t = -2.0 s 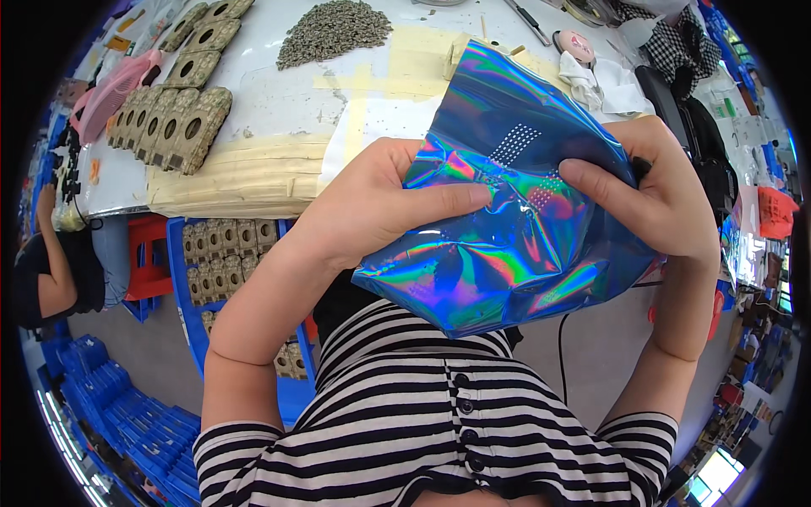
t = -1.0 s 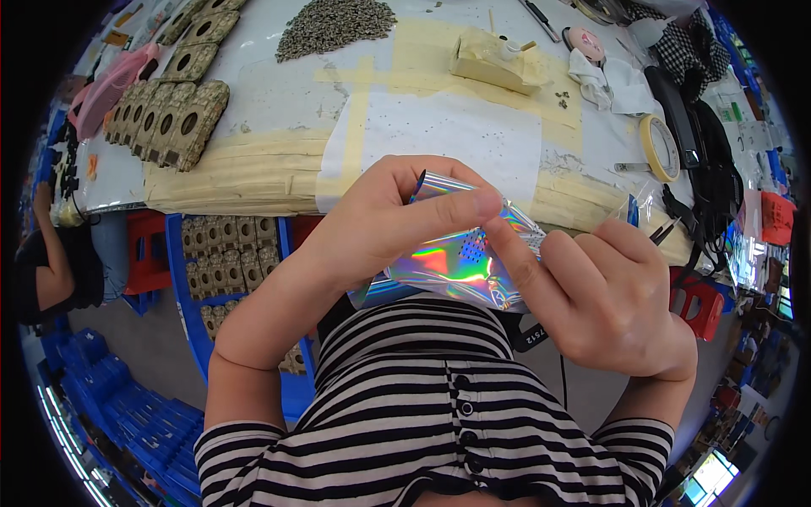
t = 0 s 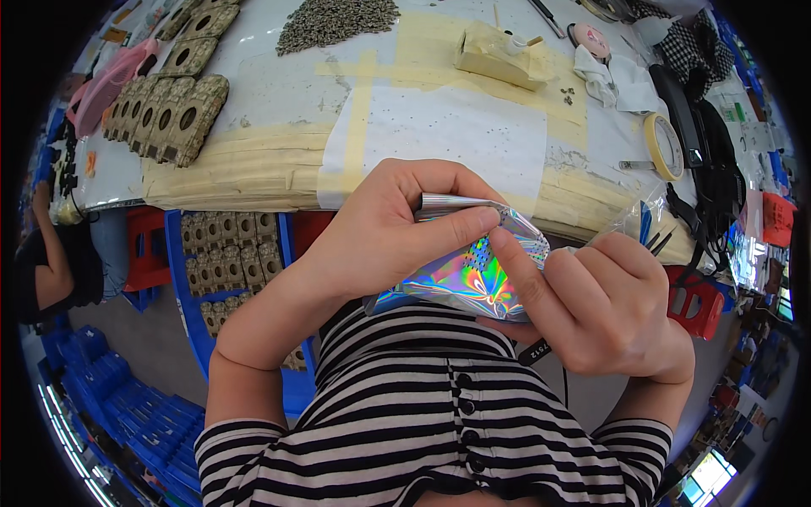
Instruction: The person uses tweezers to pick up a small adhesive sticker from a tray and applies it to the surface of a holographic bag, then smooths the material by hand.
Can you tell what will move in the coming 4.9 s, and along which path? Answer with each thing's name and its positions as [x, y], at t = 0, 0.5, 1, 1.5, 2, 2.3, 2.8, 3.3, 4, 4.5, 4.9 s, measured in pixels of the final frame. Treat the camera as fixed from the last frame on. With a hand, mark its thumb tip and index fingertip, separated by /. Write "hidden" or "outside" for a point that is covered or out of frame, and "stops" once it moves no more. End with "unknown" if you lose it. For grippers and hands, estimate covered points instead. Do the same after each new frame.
blue holographic bag: [466, 264] [471, 260] [506, 242] [504, 238] [518, 190] [525, 181] [513, 172] [507, 167] [506, 166] stops
black tweezers: [537, 351] [553, 351] [606, 331] [669, 302] [732, 263] [680, 292] [587, 223] [565, 242] [563, 241] [535, 238] [541, 239]
left hand: [497, 219]/[499, 219] [478, 173]/[496, 220] [489, 238]/[500, 216] [490, 216]/[500, 196] [492, 181]/[500, 170] [499, 167]/[510, 160] [490, 158]/[497, 150] [486, 145]/[494, 151] stops
right hand: [521, 280]/[528, 247] [550, 277]/[534, 239] [571, 208]/[576, 206] [554, 174]/[560, 180] [772, 295]/[682, 164] [758, 391]/[682, 245] [538, 214]/[560, 177] [526, 210]/[534, 180] [523, 206]/[528, 177] [505, 213]/[505, 184] [510, 216]/[513, 187]

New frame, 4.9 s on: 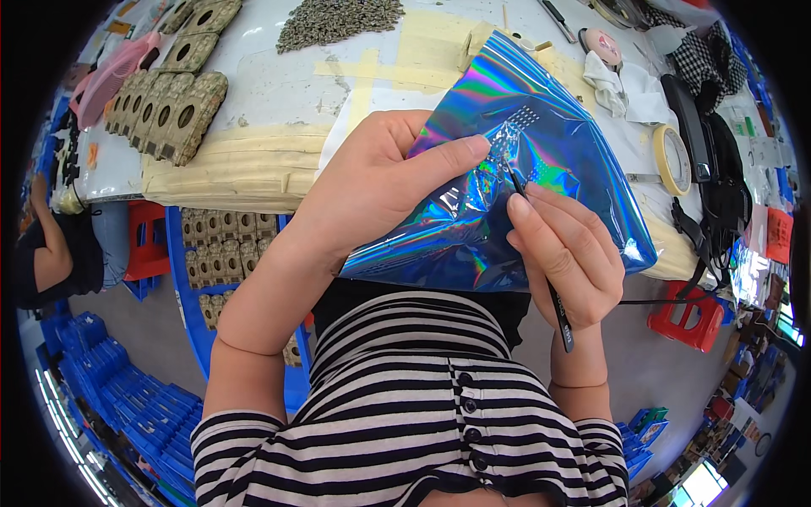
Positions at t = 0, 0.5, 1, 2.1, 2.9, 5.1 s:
blue holographic bag: [502, 175] [456, 212] [427, 229] [411, 221] [416, 213] [783, 284]
black tweezers: [540, 253] [632, 236] [589, 207] [546, 297] [490, 295] [758, 407]
left hand: [484, 149]/[496, 157] [417, 189]/[430, 194] [369, 204]/[386, 208] [381, 190]/[402, 193] [409, 181]/[429, 195] [477, 179]/[530, 201]
right hand: [509, 228]/[514, 200] [592, 211]/[603, 176] [553, 185]/[549, 156] [505, 264]/[510, 242] [445, 261]/[442, 246] unknown

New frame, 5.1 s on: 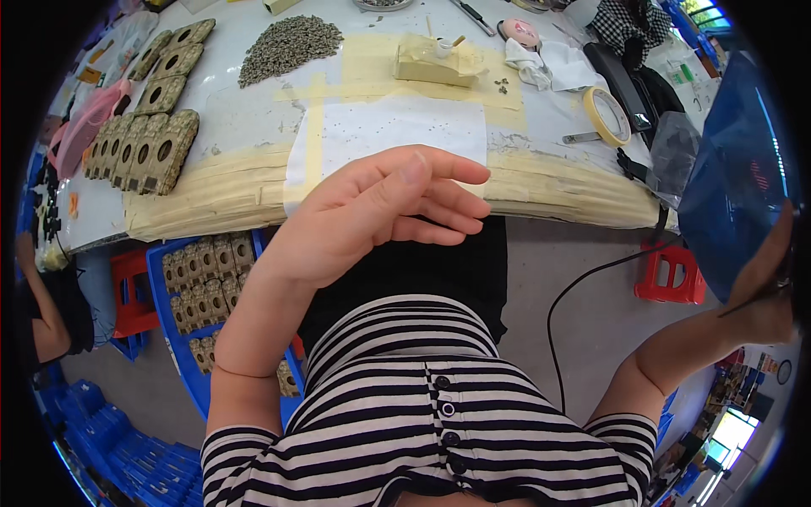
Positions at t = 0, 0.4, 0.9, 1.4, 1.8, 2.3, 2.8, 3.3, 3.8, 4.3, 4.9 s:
blue holographic bag: [738, 177] [706, 188] hidden hidden hidden hidden hidden hidden hidden hidden hidden
black tweezers: [758, 298] [548, 271] [568, 243] [537, 231] [543, 240] [543, 240] [570, 208] [519, 134] [572, 177] [563, 246] [560, 247]
silver holographic bag with clear plastic: hidden [565, 173] [544, 158] [528, 155] [522, 158] [519, 157] [536, 167] [537, 192] [523, 177] stops
left hand: [413, 144]/[472, 170] [517, 160]/[537, 169] [490, 173]/[499, 157] [472, 168]/[480, 151] [477, 173]/[483, 163] [473, 172]/[479, 165] [498, 193]/[500, 178] [498, 206]/[507, 190] [494, 204]/[504, 184] [488, 200]/[500, 188] [487, 198]/[499, 186]

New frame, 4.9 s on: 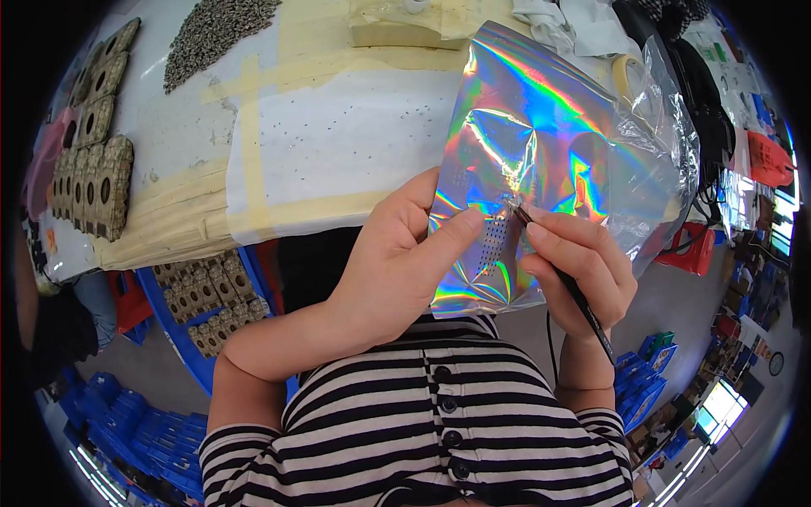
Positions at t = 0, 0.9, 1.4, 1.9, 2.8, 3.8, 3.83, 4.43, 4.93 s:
black tweezers: [566, 279] [561, 285] [563, 286] [563, 284] [562, 285] [583, 227] [581, 222] [577, 199] [567, 191]
silver holographic bag with clear plastic: [535, 175] [531, 174] [532, 174] [533, 175] [532, 174] [511, 150] [509, 148] [531, 120] [528, 122]
left hand: [479, 209]/[497, 185] [479, 210]/[496, 182] [480, 210]/[495, 182] [481, 210]/[494, 182] [481, 212]/[495, 174] [449, 172]/[471, 143] [448, 170]/[468, 137] [444, 144]/[451, 117] [438, 131]/[445, 103]
right hand: [513, 257]/[529, 230] [509, 259]/[525, 232] [509, 259]/[525, 232] [510, 260]/[526, 232] [510, 258]/[525, 230] [515, 223]/[541, 173] [514, 218]/[537, 170] [539, 185]/[521, 158] [510, 167]/[506, 146]

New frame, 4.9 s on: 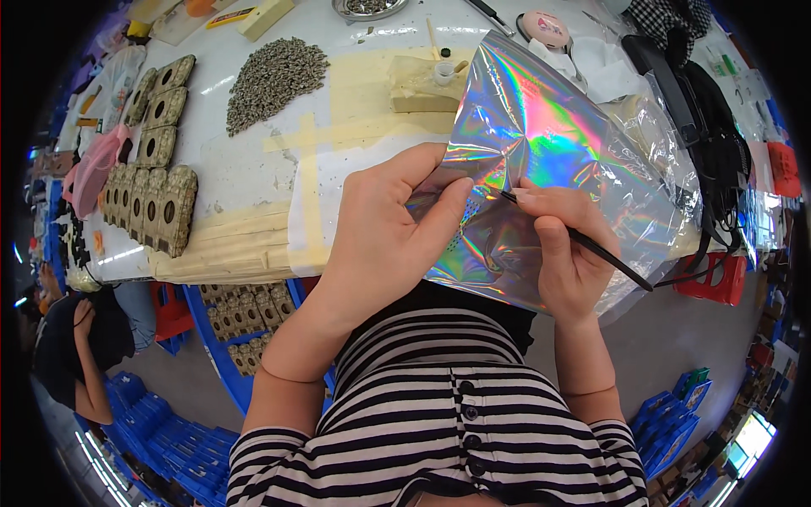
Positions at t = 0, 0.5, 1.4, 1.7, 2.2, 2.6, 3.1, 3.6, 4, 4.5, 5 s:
right hand: [527, 218]/[524, 200] [523, 219]/[523, 201] [518, 220]/[517, 202] [514, 220]/[515, 201] [520, 221]/[520, 203] [526, 218]/[523, 203] [520, 218]/[520, 206] [527, 221]/[523, 207] [507, 224]/[510, 208] [516, 225]/[512, 211] [516, 227]/[512, 211]

